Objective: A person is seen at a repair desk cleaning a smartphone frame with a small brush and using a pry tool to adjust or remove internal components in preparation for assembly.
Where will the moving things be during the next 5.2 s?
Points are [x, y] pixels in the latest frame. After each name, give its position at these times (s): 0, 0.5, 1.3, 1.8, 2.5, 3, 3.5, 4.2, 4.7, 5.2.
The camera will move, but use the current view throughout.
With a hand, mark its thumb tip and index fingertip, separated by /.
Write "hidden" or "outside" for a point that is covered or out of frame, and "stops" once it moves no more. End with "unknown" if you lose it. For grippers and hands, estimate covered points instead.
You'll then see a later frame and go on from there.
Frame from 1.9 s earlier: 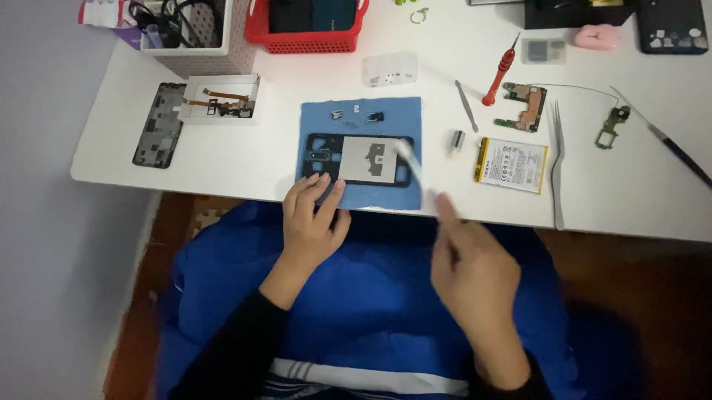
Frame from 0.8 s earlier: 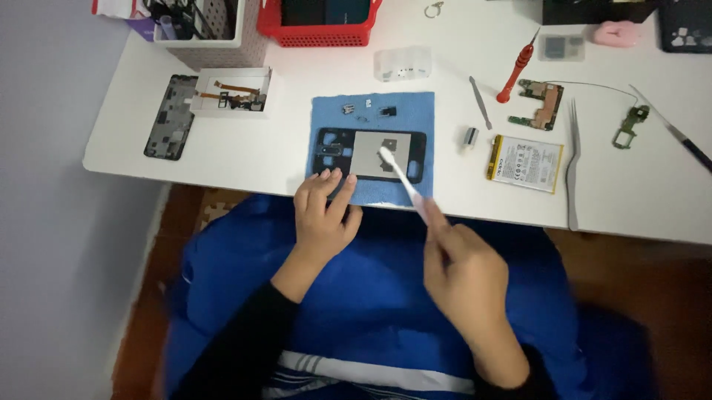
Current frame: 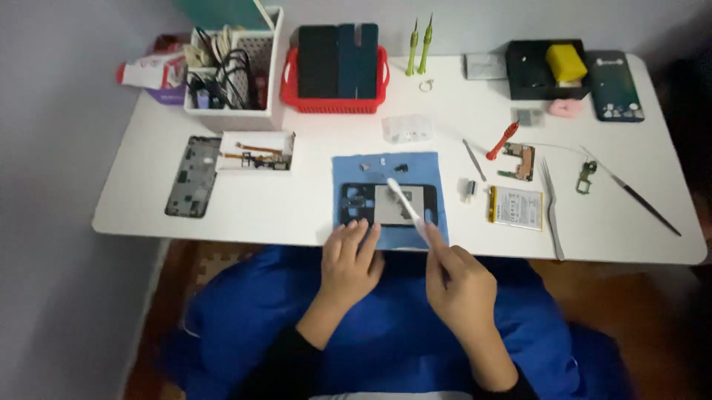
white and pink toothbrush: [417, 219] [368, 212] [373, 244] [393, 250] [413, 256] [449, 256] [467, 255] [424, 243] [387, 241] [416, 232]
right hand: [436, 251]/[428, 224] [383, 241]/[379, 226] [398, 269]/[389, 251] [418, 273]/[407, 256] [442, 280]/[432, 262] [479, 287]/[469, 266] [497, 290]/[486, 261] [449, 274]/[438, 264] [406, 264]/[399, 246] [422, 260]/[421, 243]

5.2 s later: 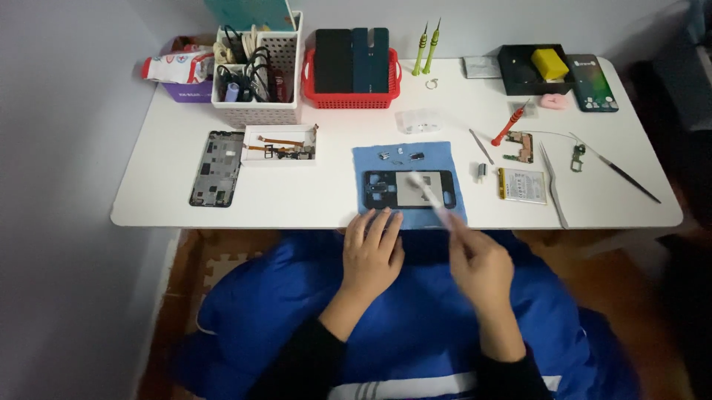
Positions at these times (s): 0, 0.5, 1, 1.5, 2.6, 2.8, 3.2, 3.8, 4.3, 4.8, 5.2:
white and pink toothbrush: [442, 210] [465, 211] [478, 213] [484, 216] [491, 213] [477, 219] [511, 185] [476, 152] [488, 167] [472, 181] [442, 169]
left hand: [399, 238]/[403, 215] [399, 238]/[404, 216] [399, 239]/[404, 216] [398, 237]/[404, 215] [399, 238]/[404, 214] [398, 238]/[403, 214] [418, 234]/[406, 202] [433, 226]/[416, 191] [433, 231]/[414, 192] [433, 232]/[415, 190] [410, 229]/[393, 202]
right hand: [450, 234]/[446, 220] [485, 236]/[479, 216] [500, 237]/[493, 217] [504, 238]/[498, 219] [509, 239]/[505, 218] [499, 243]/[491, 225] [515, 216]/[514, 190] [453, 170]/[456, 162] [463, 176]/[464, 178] [447, 191]/[442, 192] [422, 189]/[421, 190]

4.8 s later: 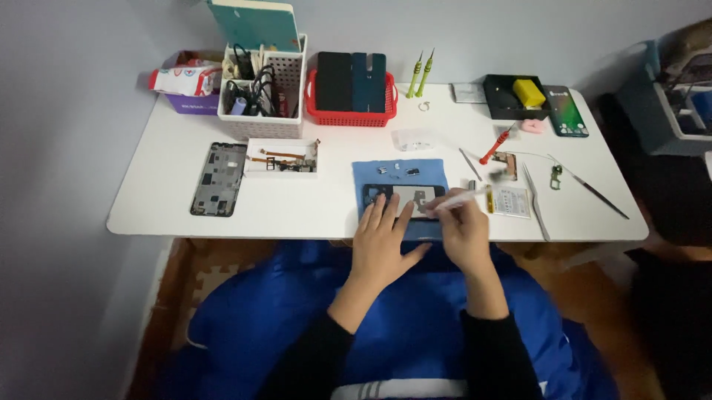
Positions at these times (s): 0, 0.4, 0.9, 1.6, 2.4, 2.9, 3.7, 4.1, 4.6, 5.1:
white and pink toothbrush: [465, 197] [437, 185] [407, 176] [396, 162] [411, 158] [406, 176] [398, 172] [399, 175] [384, 171] [406, 169]
left hand: [429, 244]/[411, 204] [407, 242]/[391, 215] [401, 243]/[390, 218] [401, 242]/[391, 217] [400, 244]/[392, 218] [400, 244]/[390, 221] [400, 243]/[391, 229] [400, 244]/[392, 225] [400, 244]/[391, 231] [400, 245]/[393, 225]
right hand: [442, 205]/[438, 206] [419, 204]/[419, 204] [395, 196]/[395, 189] [376, 184]/[379, 174] [391, 175]/[395, 169] [386, 191]/[390, 191] [377, 188]/[381, 184] [378, 186]/[382, 187] [368, 189]/[372, 191] [383, 183]/[388, 182]

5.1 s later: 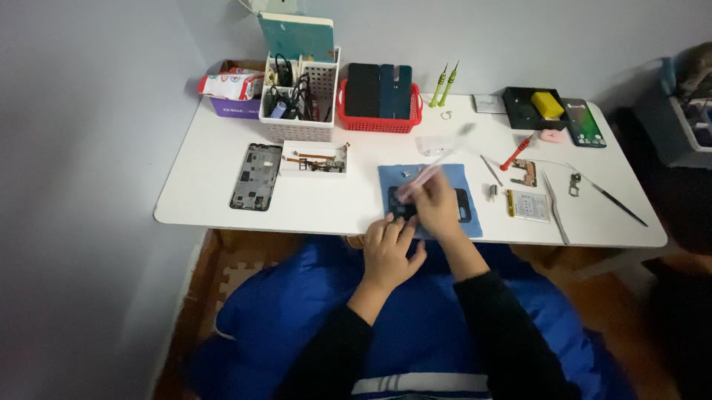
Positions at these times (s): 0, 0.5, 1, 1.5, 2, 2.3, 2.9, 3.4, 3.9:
white and pink toothbrush: [429, 170] [417, 169] [416, 168] [540, 189] [520, 199] [504, 195] [501, 195] [510, 193] [472, 212]
black phone frame with gray panel: [429, 204] [430, 203] [430, 204] [429, 203] [431, 209] [433, 205] [433, 201] [419, 176] [424, 203]
left hand: [423, 241]/[416, 222] [421, 241]/[414, 223] [422, 240]/[416, 223] [422, 234]/[417, 210] [417, 226]/[420, 211] [419, 221]/[419, 208] [419, 216]/[423, 200] [394, 173]/[407, 166] [415, 186]/[409, 182]
right hand: [407, 182]/[412, 182] [404, 187]/[405, 189] [405, 185]/[407, 188] [510, 204]/[513, 201] [504, 215]/[497, 208] [497, 213]/[490, 204] [494, 214]/[486, 204] [508, 215]/[495, 208] [481, 235]/[476, 226]

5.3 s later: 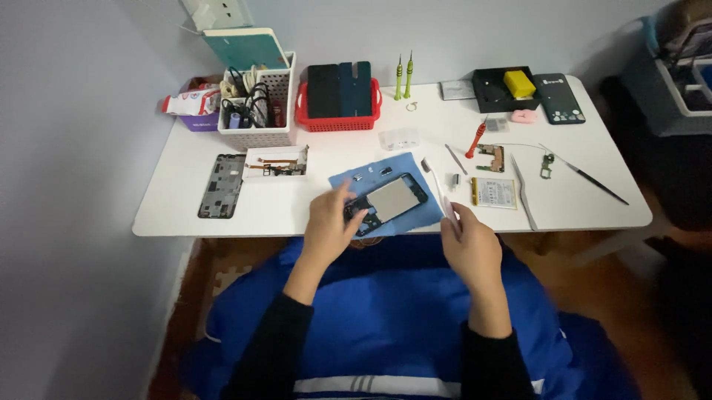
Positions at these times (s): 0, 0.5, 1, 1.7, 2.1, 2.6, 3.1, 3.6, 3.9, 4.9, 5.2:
white and pink toothbrush: [444, 202] [444, 197] [440, 191] [444, 191] [444, 192] [453, 177] [638, 166] [649, 128] [636, 134] [624, 141] [624, 141]
black phone frame with gray panel: [385, 202] [387, 203] [283, 207] stops
silver tweezers: [523, 192] [523, 192] [523, 192] [523, 192] [523, 192] [523, 192] [523, 192] [523, 192] [523, 192] [555, 204] [565, 211]
left hand: [364, 211]/[349, 181] [357, 190]/[349, 178] [255, 189]/[256, 185] [357, 184]/[360, 176] [358, 181]/[360, 172] [378, 230]/[374, 213] [369, 228]/[364, 223] [373, 238]/[370, 221] [366, 233]/[367, 226] [367, 234]/[361, 225] [365, 235]/[361, 227]
right hand: [445, 221]/[454, 206] [444, 218]/[455, 202] [439, 213]/[448, 196] [442, 213]/[452, 198] [443, 212]/[452, 195] [448, 201]/[458, 182] [593, 172]/[613, 167] [609, 147]/[620, 149] [556, 172]/[572, 167] [510, 252]/[534, 227] [575, 236]/[573, 224]

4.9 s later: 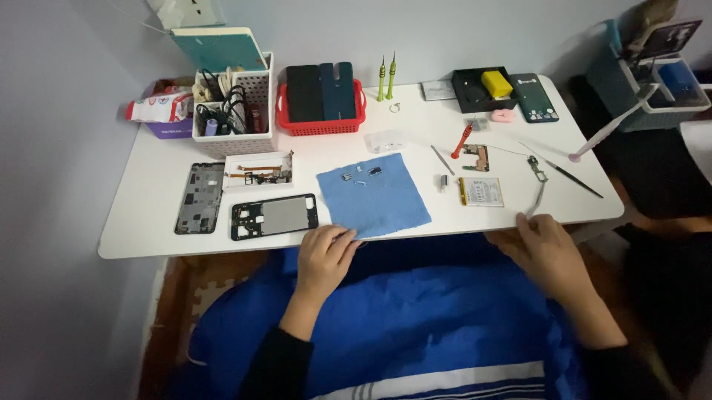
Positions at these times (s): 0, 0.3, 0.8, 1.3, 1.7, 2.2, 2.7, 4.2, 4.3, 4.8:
silver tweezers: [537, 200] [547, 205] [539, 190] [416, 198] [405, 204] [403, 204] [398, 204] [302, 190] stops
small black phone component: [375, 170] [375, 170] [375, 170] [375, 170] [375, 170] [375, 170] [375, 170] [279, 174] stops
right hand: [498, 249]/[520, 223] [557, 229]/[556, 218] [545, 166]/[558, 184] [405, 189]/[398, 179] [399, 197]/[391, 190] [398, 198]/[390, 194] [395, 201]/[382, 195] [298, 186]/[289, 184] stops

